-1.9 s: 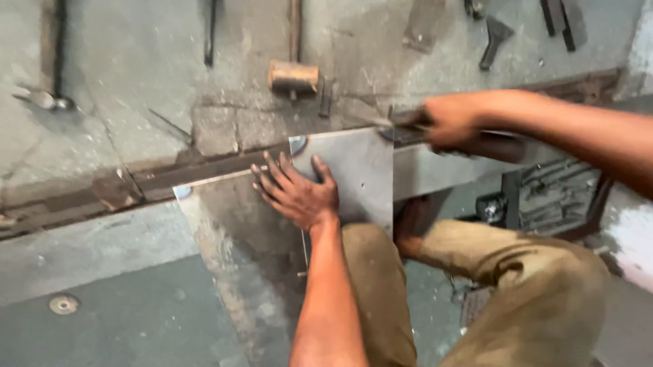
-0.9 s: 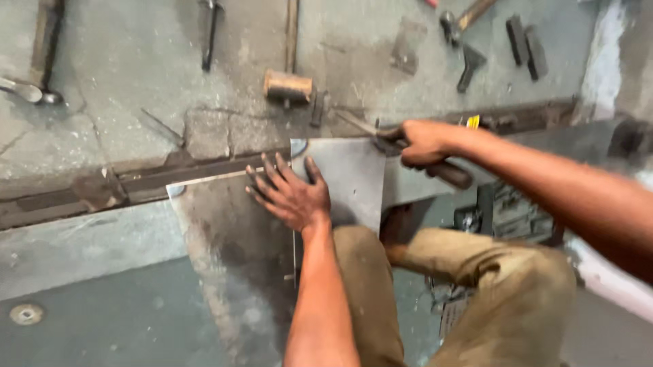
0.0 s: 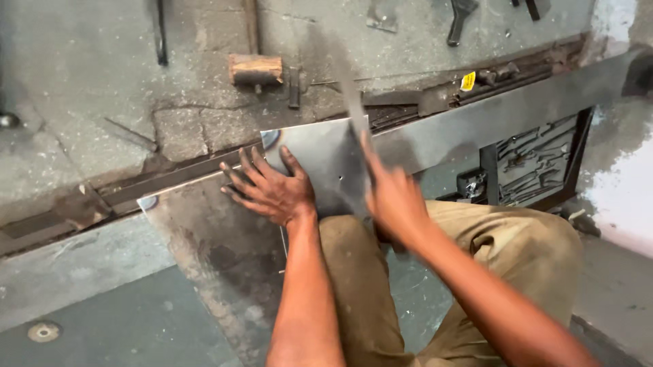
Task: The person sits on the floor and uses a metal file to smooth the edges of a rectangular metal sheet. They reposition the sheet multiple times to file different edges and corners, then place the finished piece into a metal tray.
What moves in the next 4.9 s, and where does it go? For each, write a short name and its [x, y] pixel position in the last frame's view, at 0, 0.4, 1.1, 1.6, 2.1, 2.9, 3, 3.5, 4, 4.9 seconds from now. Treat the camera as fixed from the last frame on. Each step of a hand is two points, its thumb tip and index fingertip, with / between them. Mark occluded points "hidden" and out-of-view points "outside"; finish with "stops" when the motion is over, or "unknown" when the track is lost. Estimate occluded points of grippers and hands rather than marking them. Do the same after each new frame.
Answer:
long flat metal file: [362, 133] [365, 122] [471, 117] [422, 124] [382, 97] [381, 178] [373, 118] [480, 95] [541, 105] [350, 80]
small rectangular metal sheet with blued corners: [329, 199] [325, 198] [327, 203] [330, 194] [331, 195] [335, 179] [333, 184] [315, 189] [328, 158] [308, 177]
left hand: [283, 151]/[253, 152] [284, 150]/[254, 151] [286, 152]/[257, 154] [287, 148]/[260, 149] [286, 145]/[257, 148] [295, 139]/[265, 144] [293, 141]/[264, 146] [282, 141]/[250, 146] [357, 109]/[334, 84] [305, 123]/[295, 144]
right hand: [378, 200]/[375, 149] [378, 190]/[374, 135] [450, 140]/[410, 118] [418, 144]/[407, 127] [392, 151]/[385, 100] [364, 191]/[391, 140] [355, 156]/[384, 114] [462, 120]/[476, 80] [515, 136]/[530, 85] [377, 137]/[376, 109]

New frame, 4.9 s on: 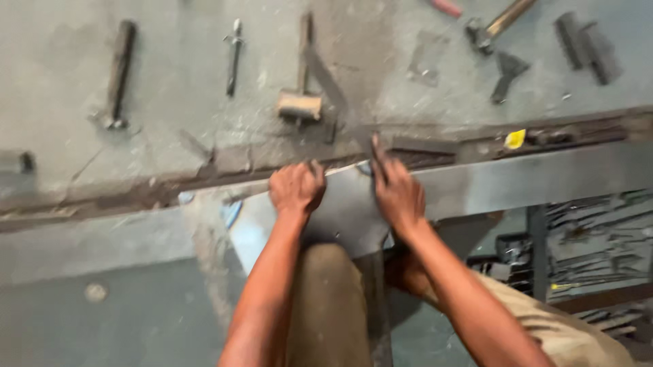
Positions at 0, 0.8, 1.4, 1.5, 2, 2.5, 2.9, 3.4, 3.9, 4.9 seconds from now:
long flat metal file: [362, 135] [359, 147] [374, 176] [397, 230] [412, 235] [410, 220] [410, 235] [434, 191] [397, 194] [399, 178]
small rectangular metal sheet with blued corners: [311, 216] [307, 226] [309, 220] [310, 214] [317, 216] [317, 219] [317, 217] [312, 211] [323, 215] [326, 216]
right hand: [383, 190]/[384, 164] [384, 194]/[382, 169] [391, 211]/[390, 187] [401, 234]/[400, 208] [416, 236]/[408, 212] [416, 227]/[407, 203] [413, 239]/[407, 211] [425, 219]/[436, 188] [402, 224]/[396, 186] [395, 200]/[389, 164]

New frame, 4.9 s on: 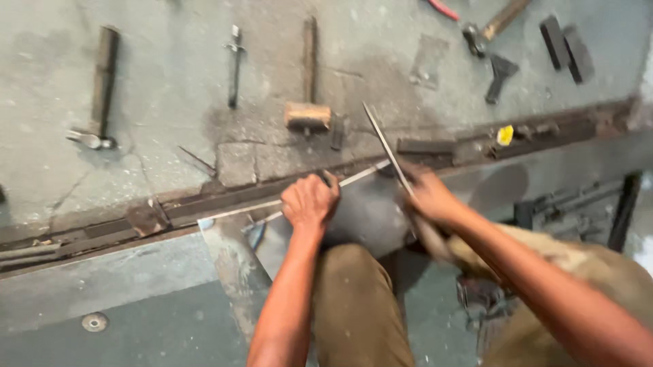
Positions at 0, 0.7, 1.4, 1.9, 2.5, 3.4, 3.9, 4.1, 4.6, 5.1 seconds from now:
long flat metal file: [404, 181] [470, 251] [397, 215] [485, 149] [491, 155] [433, 172] [399, 159] [406, 217] [403, 120] [405, 164]
small rectangular metal sheet with blued corners: [332, 222] [328, 213] [323, 218] [324, 222] [326, 219] [334, 221] [332, 215] [335, 216] [335, 208] [333, 218]
left hand: [323, 169]/[313, 187] [320, 167]/[308, 184] [318, 170]/[306, 187] [321, 166]/[310, 179] [324, 159]/[316, 171] [331, 157]/[322, 168] [328, 158]/[320, 170] [327, 158]/[318, 170] [330, 159]/[318, 169] [328, 153]/[319, 165]
right hand: [404, 204]/[392, 167] [445, 254]/[426, 209] [393, 245]/[397, 196] [468, 168]/[431, 134] [477, 182]/[423, 161] [441, 196]/[420, 167] [417, 215]/[405, 168] [423, 234]/[398, 188] [417, 162]/[399, 126] [417, 178]/[402, 161]

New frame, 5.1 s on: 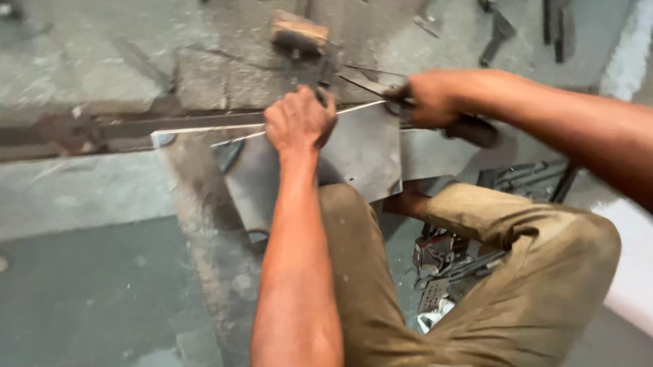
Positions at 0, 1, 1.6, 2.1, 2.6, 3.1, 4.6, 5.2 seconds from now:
long flat metal file: [413, 106] [413, 159] [399, 114] [444, 144] [403, 168] [407, 149] [534, 97] [438, 177]
small rectangular metal sheet with blued corners: [316, 166] [310, 159] [314, 162] [321, 158] [326, 160] [330, 151] [305, 186] [304, 161]
left hand: [322, 86]/[307, 102] [320, 86]/[304, 101] [317, 85]/[299, 101] [315, 88]/[293, 101] [310, 83]/[298, 96] [306, 78]/[295, 88] [290, 128]/[276, 127] [272, 189]/[266, 200]
right hand: [427, 121]/[407, 105] [424, 192]/[406, 135] [395, 167]/[402, 110] [432, 172]/[430, 130] [386, 173]/[416, 123] [381, 160]/[418, 117] [518, 132]/[540, 98] [438, 195]/[428, 157]

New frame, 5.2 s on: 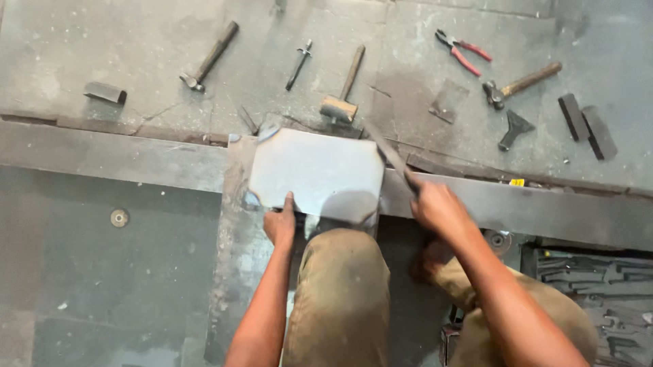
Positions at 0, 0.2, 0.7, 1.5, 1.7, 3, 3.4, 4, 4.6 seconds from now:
long flat metal file: [411, 181] [416, 218] [402, 260] [365, 149] [368, 176] [370, 145] [372, 185] [375, 153] [373, 170]
left hand: [286, 190]/[283, 202] [280, 175]/[263, 175] [307, 158]/[279, 148] [290, 131]/[265, 121] [291, 128]/[266, 116] [292, 129]/[265, 117] [294, 128]/[266, 115] [292, 139]/[265, 129] [295, 142]/[267, 131]
right hand: [411, 197]/[402, 164] [418, 243]/[420, 209] [394, 278]/[409, 249] [368, 180]/[376, 157] [368, 188]/[375, 168] [370, 167]/[376, 149] [372, 198]/[379, 176] [366, 158]/[377, 151] [365, 185]/[380, 162]

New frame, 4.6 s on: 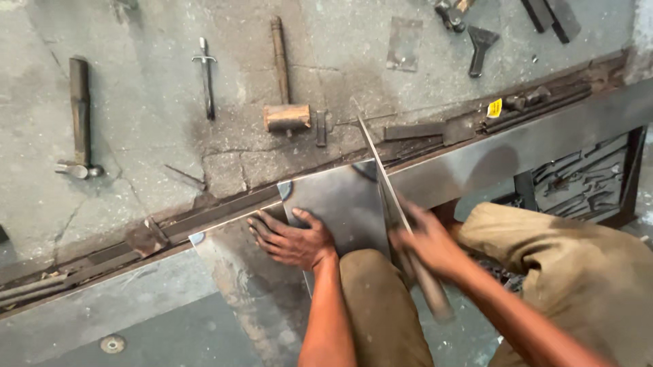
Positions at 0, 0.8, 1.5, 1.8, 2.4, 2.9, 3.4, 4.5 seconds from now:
long flat metal file: [396, 209] [395, 184] [376, 174] [444, 233] [457, 172] [416, 165] [380, 169] [433, 205]
right hand: [398, 235]/[398, 193] [405, 216]/[395, 180] [379, 208]/[382, 173] [429, 245]/[417, 201] [439, 188]/[400, 162] [415, 183]/[403, 168] [403, 194]/[391, 159] [422, 219]/[412, 183]

